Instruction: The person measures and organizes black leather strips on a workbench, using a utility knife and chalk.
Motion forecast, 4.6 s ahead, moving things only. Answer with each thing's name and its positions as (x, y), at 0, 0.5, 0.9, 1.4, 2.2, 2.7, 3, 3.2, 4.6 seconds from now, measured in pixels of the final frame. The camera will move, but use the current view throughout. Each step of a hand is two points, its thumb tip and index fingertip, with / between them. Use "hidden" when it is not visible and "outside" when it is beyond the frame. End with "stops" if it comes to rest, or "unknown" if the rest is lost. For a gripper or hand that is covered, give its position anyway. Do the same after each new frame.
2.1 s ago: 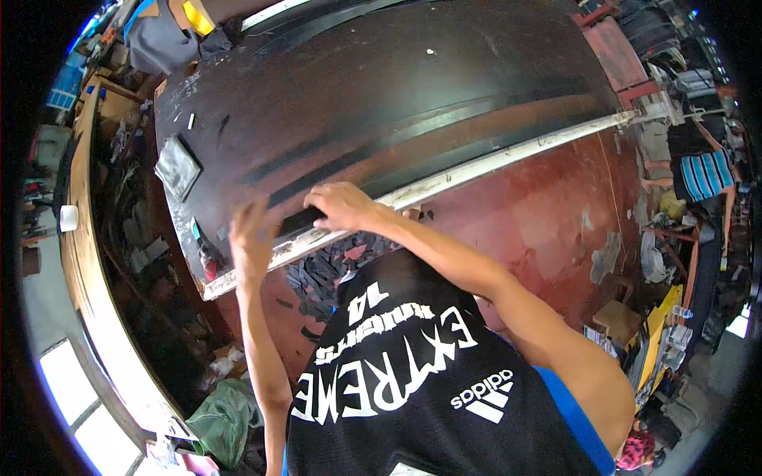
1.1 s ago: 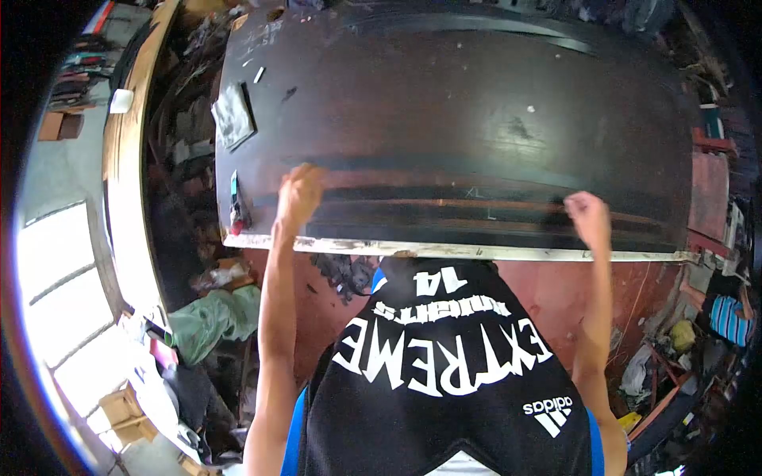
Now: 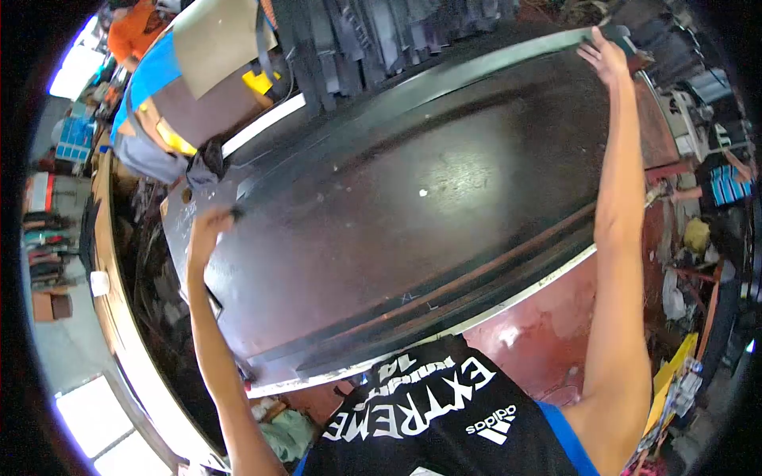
long black leather strip: (411, 93) (376, 115) stops
long black leather strip: (438, 320) (438, 320) (441, 312) (442, 303) (450, 292) (423, 135) (403, 149) (388, 141) (441, 109)
left hand: (229, 219)/(231, 210) (281, 271)/(283, 268) (350, 371)/(347, 351) (350, 368)/(349, 350) (290, 364)/(280, 350) (291, 210)/(280, 198) (298, 211)/(292, 197) (288, 195)/(286, 172) (317, 181)/(313, 160)
right hand: (595, 26)/(590, 33) (546, 235)/(545, 224) (541, 284)/(533, 266) (538, 280)/(533, 264) (615, 227)/(609, 211) (578, 90)/(568, 74) (526, 101)/(511, 82) (511, 101)/(498, 84) (532, 91)/(523, 78)

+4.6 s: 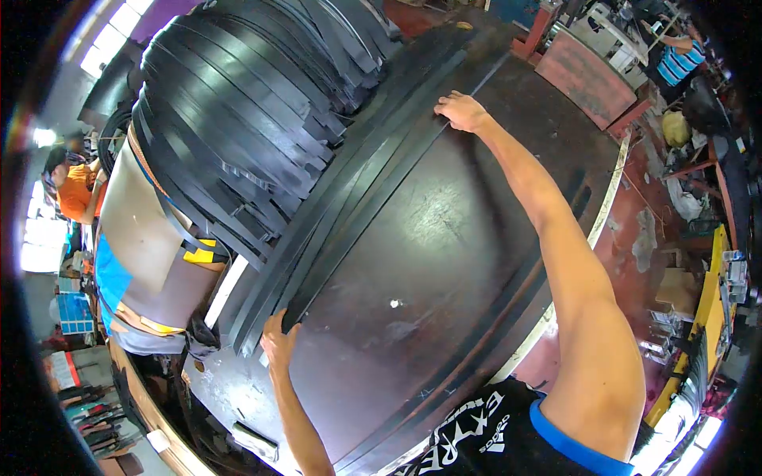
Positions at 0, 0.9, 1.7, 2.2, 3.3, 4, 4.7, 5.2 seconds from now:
long black leather strip: (371, 202) (344, 259) (344, 259) (344, 259) (344, 259) (329, 264) (316, 264) (317, 266)
left hand: (296, 328)/(283, 311) (306, 382)/(294, 374) (359, 452)/(351, 448) outside (304, 468)/(295, 468) (297, 423)/(295, 425) stops
right hand: (455, 121)/(439, 112) (577, 318)/(580, 307) (516, 324)/(483, 316) (512, 318)/(491, 308) (348, 341)/(338, 330) (283, 341)/(269, 330) (277, 339)/(266, 328) (276, 341)/(266, 329)

